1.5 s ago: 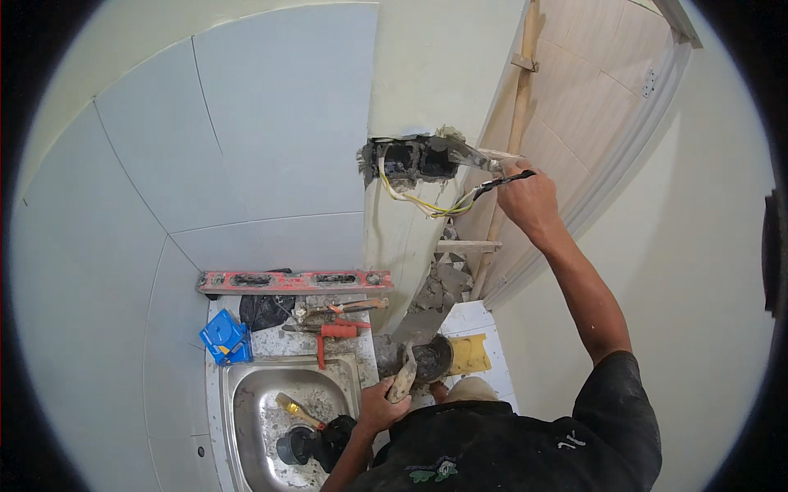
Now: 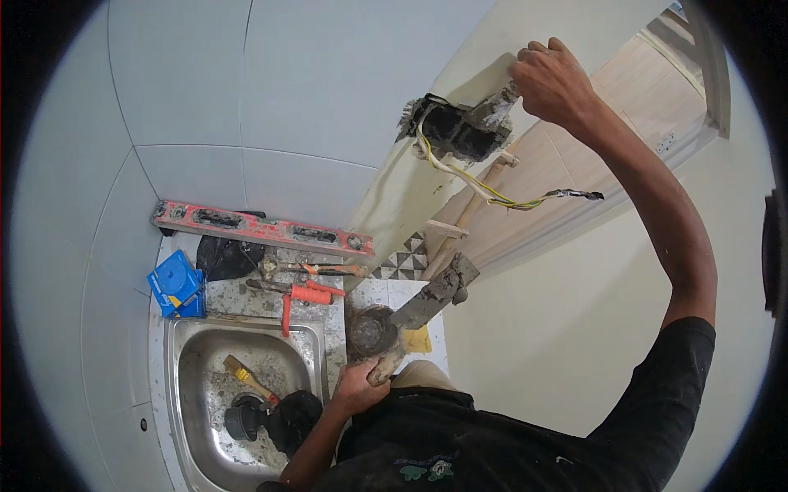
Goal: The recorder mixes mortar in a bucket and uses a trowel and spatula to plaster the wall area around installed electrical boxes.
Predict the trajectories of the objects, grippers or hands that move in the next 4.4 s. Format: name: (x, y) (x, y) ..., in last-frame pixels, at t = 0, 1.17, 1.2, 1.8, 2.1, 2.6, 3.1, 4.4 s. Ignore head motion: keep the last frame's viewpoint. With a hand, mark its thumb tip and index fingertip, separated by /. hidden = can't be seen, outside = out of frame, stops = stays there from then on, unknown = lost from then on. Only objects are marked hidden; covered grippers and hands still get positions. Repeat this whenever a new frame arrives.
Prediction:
metal putty knife: (507, 96) (524, 169) (525, 170) (504, 253) (508, 247) (485, 268) (434, 317) (397, 217)
rectangular trowel with wooden handle: (422, 307) (393, 297) (393, 295) (419, 277) (423, 280) (379, 297) (314, 284) (269, 298)
left hand: (389, 382)/(381, 360) (380, 376)/(370, 354) (382, 376)/(371, 353) (426, 353)/(408, 336) (433, 349)/(415, 334) (400, 368)/(378, 352) (349, 355)/(323, 339) (295, 374)/(273, 352)
right hand: (530, 82)/(531, 84) (535, 186)/(540, 189) (535, 189)/(540, 191) (520, 259)/(519, 255) (524, 256)/(521, 247) (501, 278)/(497, 258) (452, 308)/(423, 313) (395, 233)/(376, 232)

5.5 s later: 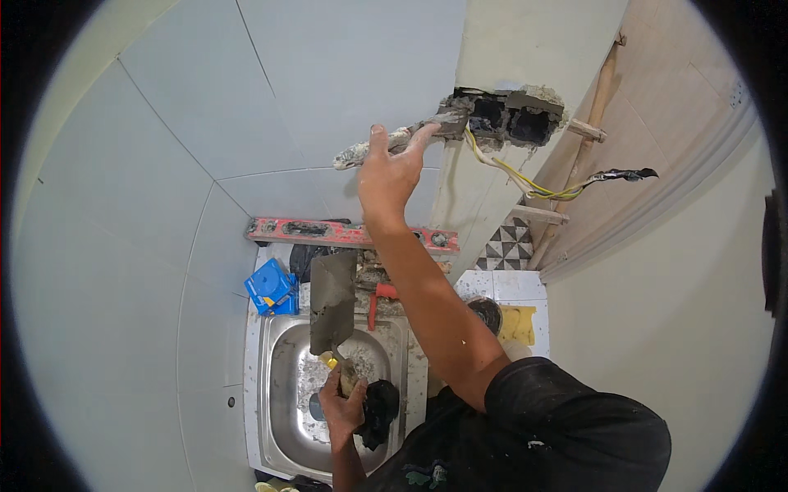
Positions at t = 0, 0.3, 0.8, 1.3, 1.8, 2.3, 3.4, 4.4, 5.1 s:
metal putty knife: (400, 139) (402, 147) (462, 165) (434, 154) (425, 145) (450, 195) (452, 164) (436, 151) (577, 172)
rectangular trowel with wooden handle: (332, 315) (340, 311) (344, 306) (361, 306) (355, 306) (370, 296) (366, 302) (371, 300) (385, 288)
left hand: (361, 380)/(347, 363) (367, 378)/(354, 362) (371, 373)/(356, 353) (383, 376)/(370, 357) (379, 375)/(368, 355) (388, 369)/(377, 349) (386, 374)/(376, 356) (391, 373)/(382, 356) (409, 359)/(399, 343)
right hand: (379, 126)/(436, 130) (387, 138)/(431, 128) (460, 157)/(457, 134) (415, 157)/(438, 140) (417, 143)/(443, 127) (454, 193)/(438, 187) (454, 166)/(445, 155) (427, 154)/(439, 138) (583, 187)/(582, 176)

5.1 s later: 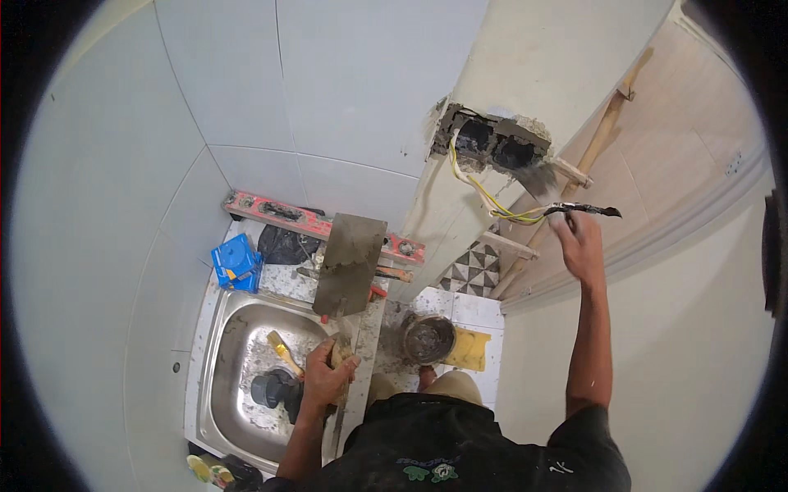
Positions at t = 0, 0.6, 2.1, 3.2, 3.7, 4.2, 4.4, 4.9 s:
metal putty knife: (553, 207) (494, 146) (433, 305) (408, 174) (397, 136) (393, 139) (402, 142) (427, 180)
rectangular trowel with wooden handle: (346, 283) (356, 287) (362, 271) (308, 286) (310, 290) (315, 290) (318, 288) (334, 262)
left hand: (357, 357)/(350, 340) (370, 357)/(365, 343) (364, 346)/(347, 320) (318, 355)/(313, 335) (321, 360)/(315, 344) (320, 359)/(317, 343) (322, 358)/(319, 341) (338, 328)/(340, 320)
right hand: (555, 221)/(556, 211) (501, 156)/(500, 142) (449, 312)/(437, 315) (387, 181)/(395, 161) (379, 115)/(439, 138) (374, 120)/(424, 134) (389, 131)/(437, 134) (419, 187)/(429, 159)

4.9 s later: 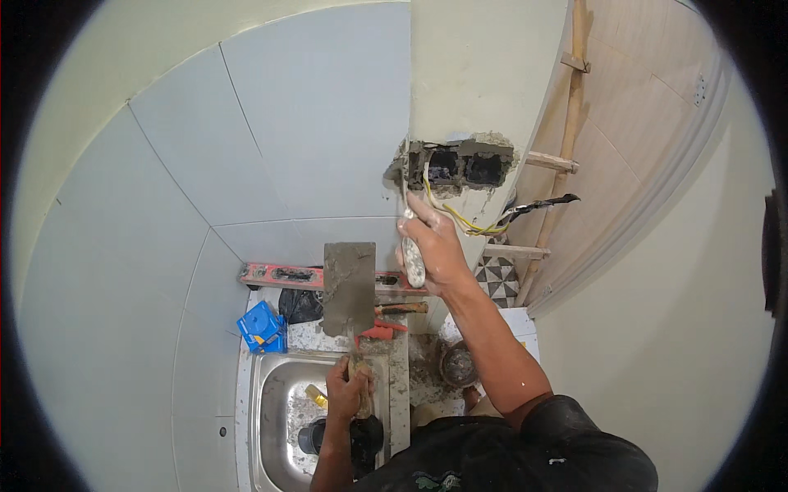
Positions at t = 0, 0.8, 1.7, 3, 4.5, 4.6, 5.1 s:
metal putty knife: (409, 216) (399, 238) (430, 233) (478, 160) (462, 164) stops
rectangular trowel with wooden handle: (348, 309) (360, 309) (358, 320) (395, 324) (387, 326) (389, 326) (397, 322)
left hand: (365, 367)/(365, 359) (372, 361)/(376, 356) (371, 378)/(374, 371) (406, 391)/(415, 382) (394, 392)/(403, 383) (394, 392)/(404, 383) (403, 390)/(412, 380)
right hand: (402, 225)/(406, 197) (400, 231)/(387, 228) (448, 244)/(417, 216) (488, 172)/(470, 143) (474, 178)/(456, 148) (472, 176)/(454, 148) (473, 171)/(456, 144)

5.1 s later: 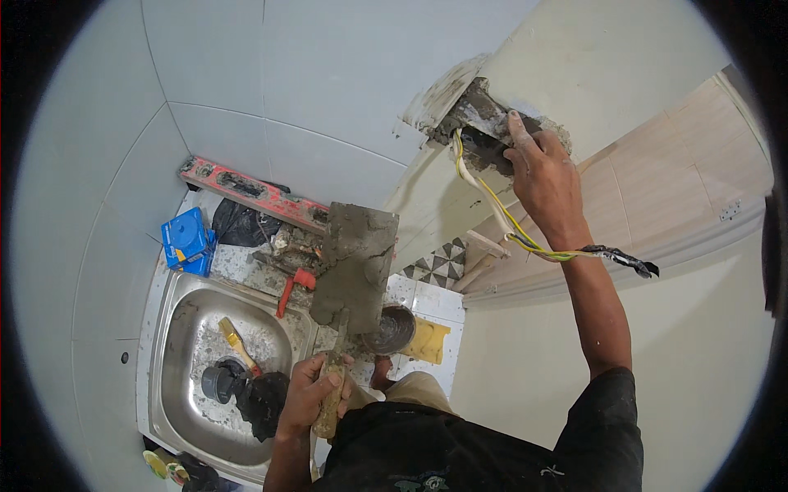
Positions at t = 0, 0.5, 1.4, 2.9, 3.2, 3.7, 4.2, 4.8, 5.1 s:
metal putty knife: (508, 135) (510, 148) (518, 224) (518, 129) (531, 128) (534, 137) (513, 175) (466, 165) (462, 164)
rectangular trowel with wooden handle: (351, 289) (331, 294) (321, 293) (333, 295) (334, 290) (334, 291) (332, 293) stops
left hand: (337, 375)/(349, 363) (322, 377)/(334, 363) (314, 374)/(324, 360) (318, 369)/(331, 358) (321, 369)/(332, 355) (318, 370)/(330, 355) (318, 370)/(329, 357) stops
right hand: (513, 156)/(511, 117) (517, 165)/(518, 138) (507, 242)/(512, 234) (518, 138)/(526, 123) (533, 141)/(542, 126) (536, 154)/(543, 135) (509, 186)/(524, 172) (457, 174)/(476, 173) (449, 172)/(468, 169)

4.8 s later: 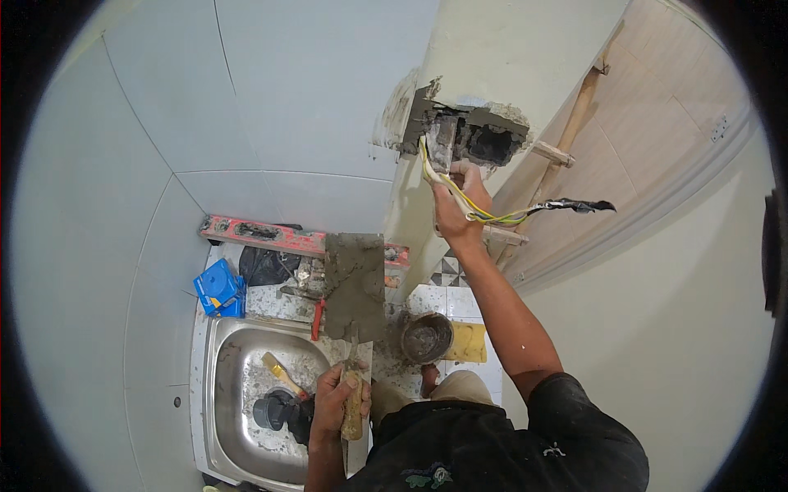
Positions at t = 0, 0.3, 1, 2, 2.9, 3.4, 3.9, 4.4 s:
metal putty knife: (441, 166) (438, 166) (439, 166) (443, 295) (408, 194) (411, 190) (423, 203) (424, 186)
rectangular trowel with wooden handle: (355, 307) (351, 311) (349, 313) (396, 304) (329, 313) stops
left hand: (352, 377)/(363, 367) (350, 380)/(361, 370) (349, 380)/(359, 370) (367, 361)/(390, 356) (318, 379)/(337, 370) (316, 373)/(335, 367) stops
right hand: (434, 177)/(452, 170) (428, 177)/(445, 170) (434, 176)/(449, 168) (451, 305)/(453, 301) (410, 195)/(417, 192) (408, 193)/(417, 191) (421, 205)/(427, 204) (424, 188)/(430, 186)

